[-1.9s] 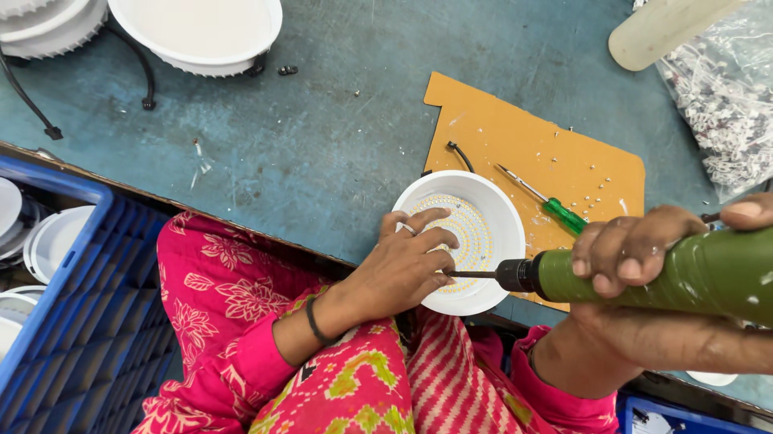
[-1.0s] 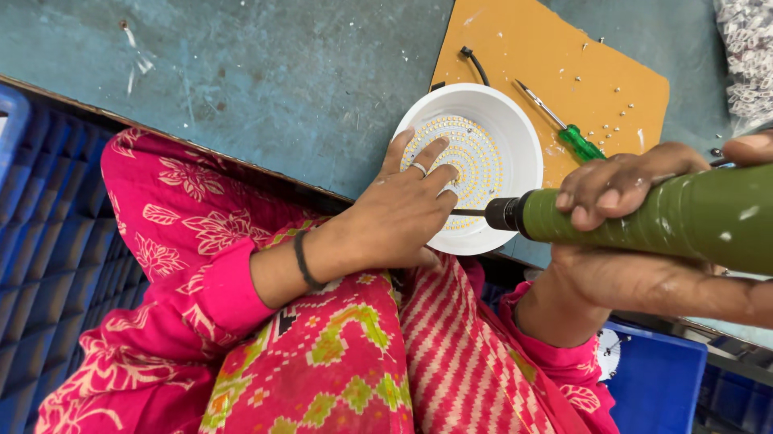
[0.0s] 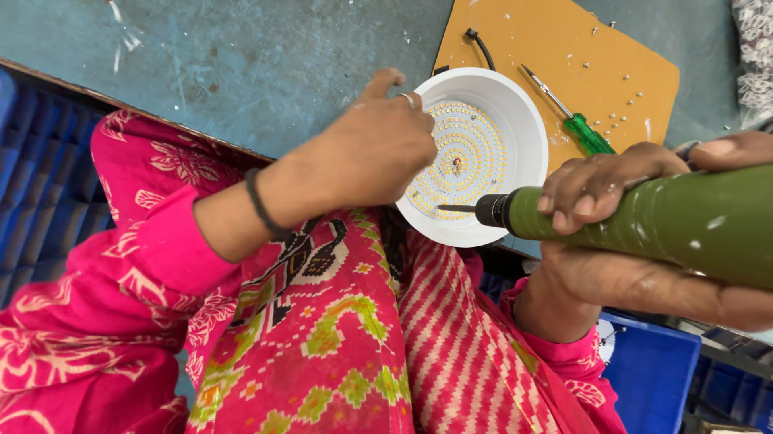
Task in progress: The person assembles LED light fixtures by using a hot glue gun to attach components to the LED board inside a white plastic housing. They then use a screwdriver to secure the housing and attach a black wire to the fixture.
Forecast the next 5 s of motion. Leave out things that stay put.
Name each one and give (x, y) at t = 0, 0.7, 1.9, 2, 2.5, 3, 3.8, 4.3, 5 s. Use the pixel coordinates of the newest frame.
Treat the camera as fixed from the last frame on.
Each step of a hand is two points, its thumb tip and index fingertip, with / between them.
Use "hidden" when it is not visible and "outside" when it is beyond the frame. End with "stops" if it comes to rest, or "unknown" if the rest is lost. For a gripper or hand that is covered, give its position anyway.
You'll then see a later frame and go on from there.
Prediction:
white LED light housing with black cable: (471, 157) (463, 163) (456, 170) (456, 170) (481, 175) (496, 176) stops
green electric screwdriver: (622, 216) (613, 234) (604, 225) (607, 216) (627, 206) (648, 232) (669, 218) (659, 202) (659, 180)
left hand: (406, 167)/(409, 166) (413, 178)/(414, 183) (406, 171)/(423, 159) (405, 181)/(415, 176) (435, 218)/(447, 205) (446, 221)/(455, 212) (459, 203)/(453, 178) (457, 193)/(452, 174) (461, 183)/(451, 172)
right hand: (766, 337)/(625, 192) (760, 358)/(647, 181) (759, 339)/(618, 190) (768, 320)/(616, 170) (769, 302)/(622, 160) (772, 356)/(656, 195) outside/(723, 234) outside/(699, 207) outside/(691, 181)

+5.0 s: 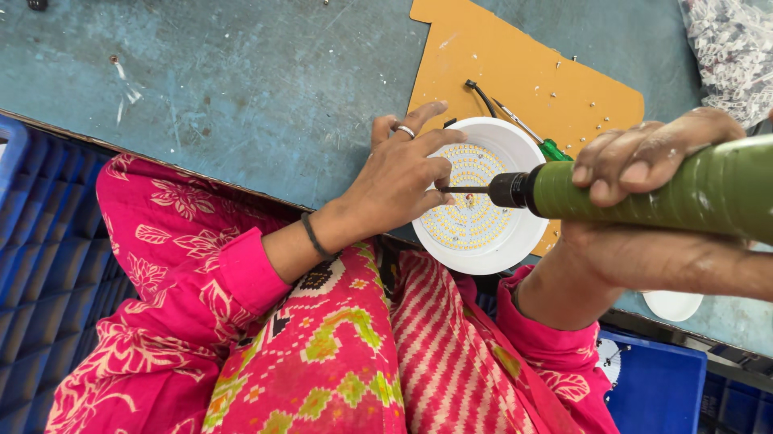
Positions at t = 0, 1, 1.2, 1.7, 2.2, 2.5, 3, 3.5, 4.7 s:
green electric screwdriver: (628, 192) (606, 123) (606, 131) (604, 140) (634, 266) (627, 266) (624, 261) (626, 280) (701, 101)
left hand: (447, 202)/(436, 192) (433, 216)/(431, 174) (441, 218)/(449, 159) (441, 219)/(451, 152) (430, 252)/(436, 229) (436, 250)/(436, 229) (437, 250)/(435, 229) (439, 245)/(431, 231) (465, 248)/(474, 210)
right hand: outside/(657, 191) (747, 172)/(637, 70) (725, 196)/(623, 83) (754, 207)/(628, 94) outside/(674, 275) (737, 264)/(661, 271) (768, 336)/(660, 241) outside/(659, 276) outside/(752, 60)

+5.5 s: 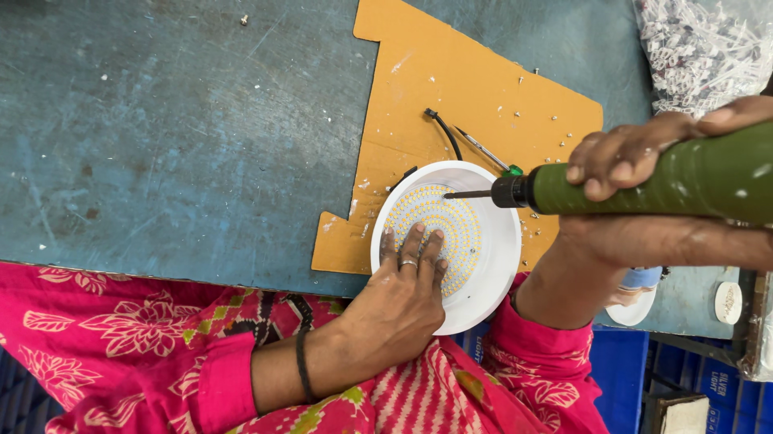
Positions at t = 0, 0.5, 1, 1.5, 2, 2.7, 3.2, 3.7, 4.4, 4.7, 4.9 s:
white LED light housing with black cable: (446, 246) (438, 247) (434, 247) (436, 248) (438, 247) (432, 258) (424, 237) (193, 172) (221, 177) (214, 155) (279, 175)
green electric screwdriver: (628, 182) (659, 259) (656, 302) (634, 301) (626, 299) (648, 336) outside hidden hidden hidden hidden
white round diffuser disc: (630, 306) (630, 306) (630, 306) (630, 306) (630, 306) (630, 306) (630, 306) (630, 306) (614, 334) (578, 340) (550, 405)
left hand: (429, 304)/(434, 257) (416, 303)/(426, 258) (416, 312)/(423, 259) (417, 310)/(425, 261) (421, 309)/(427, 259) (407, 357)/(417, 276) (401, 179)/(377, 179) (53, 186)/(126, 131) (89, 170)/(155, 91) (40, 159)/(125, 74) (198, 149)/(200, 133)
right hand: outside/(692, 133) outside/(745, 208) outside/(711, 269) outside/(730, 274) (765, 416)/(658, 314) outside/(696, 313) outside (606, 181)/(626, 172) (627, 384)/(640, 382) (589, 370)/(588, 364) (583, 393)/(581, 361)

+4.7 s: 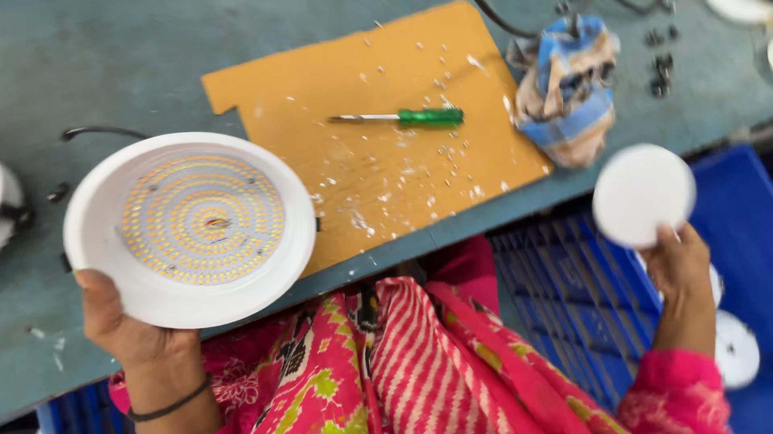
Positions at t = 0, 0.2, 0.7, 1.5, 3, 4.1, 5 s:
white LED light housing with black cable: (191, 229) (249, 218) (294, 195) (280, 193) (239, 189) (300, 212) (275, 247)
white round diffuser disc: (644, 197) (617, 271) (324, 223) (267, 228) (222, 190) hidden hidden
left hand: (89, 281)/(121, 215) (186, 232)/(187, 223) (300, 239)/(234, 158) (288, 241)/(207, 204) (195, 157)/(197, 156) (288, 220)/(258, 162) (289, 268)/(250, 200)
right hand: (671, 217)/(670, 213) (639, 239)/(617, 211) (384, 204)/(381, 187) (348, 188)/(352, 163) (275, 170)/(273, 131) (304, 245)/(292, 189) (410, 120)/(407, 97)

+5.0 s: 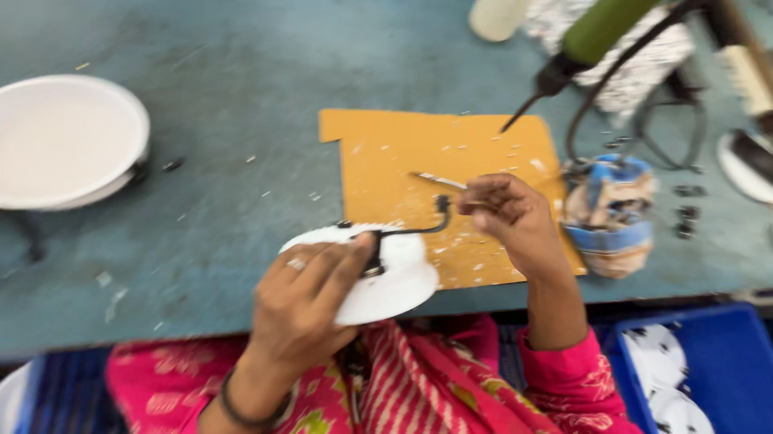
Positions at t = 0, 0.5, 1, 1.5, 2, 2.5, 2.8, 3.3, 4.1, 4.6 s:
white LED light housing with black cable: (362, 272) (377, 263) (388, 244) (382, 246) (384, 243) (386, 223) (381, 207) (364, 279) (378, 263) (387, 257)
left hand: (359, 295)/(365, 227) (355, 284)/(378, 210) (386, 245)/(402, 178) (391, 239)/(411, 171) (393, 243)/(409, 169) (401, 217)/(394, 144) (374, 196)/(368, 119) (368, 302)/(397, 259) (375, 280)/(407, 220) (404, 254)/(427, 194)
right hand: (481, 199)/(483, 180) (465, 146)/(461, 139) (476, 215)/(474, 206) (430, 223)/(420, 216) (425, 226)/(417, 211) (433, 195)/(425, 197) (451, 182)/(449, 181) (505, 243)/(511, 238) (505, 239)/(504, 233) (434, 232)/(427, 231)

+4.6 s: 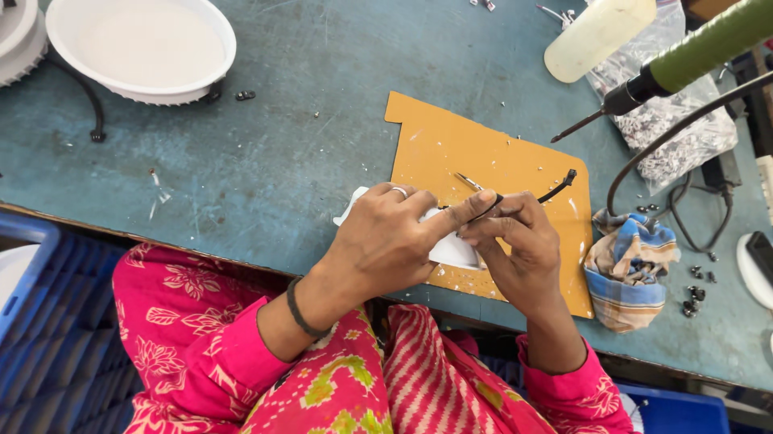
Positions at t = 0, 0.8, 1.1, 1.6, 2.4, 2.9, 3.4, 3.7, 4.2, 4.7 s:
white LED light housing with black cable: (429, 239) (436, 203) (437, 203) (450, 205) (447, 205) (440, 200) stops
left hand: (442, 243)/(490, 190) (444, 200)/(465, 130) (448, 202)/(464, 129) (466, 203)/(485, 135) (463, 201)/(479, 132) (457, 195)/(467, 119) (456, 194)/(468, 118) (453, 192)/(466, 119) (455, 191)/(467, 118) (437, 194)/(454, 127)
right hand: (472, 232)/(468, 228) (461, 187)/(456, 175) (457, 188)/(450, 177) (466, 197)/(465, 188) (478, 197)/(463, 180) (485, 189)/(454, 172) (472, 181)/(455, 164) (461, 175)/(458, 164) (462, 181)/(463, 167) outside

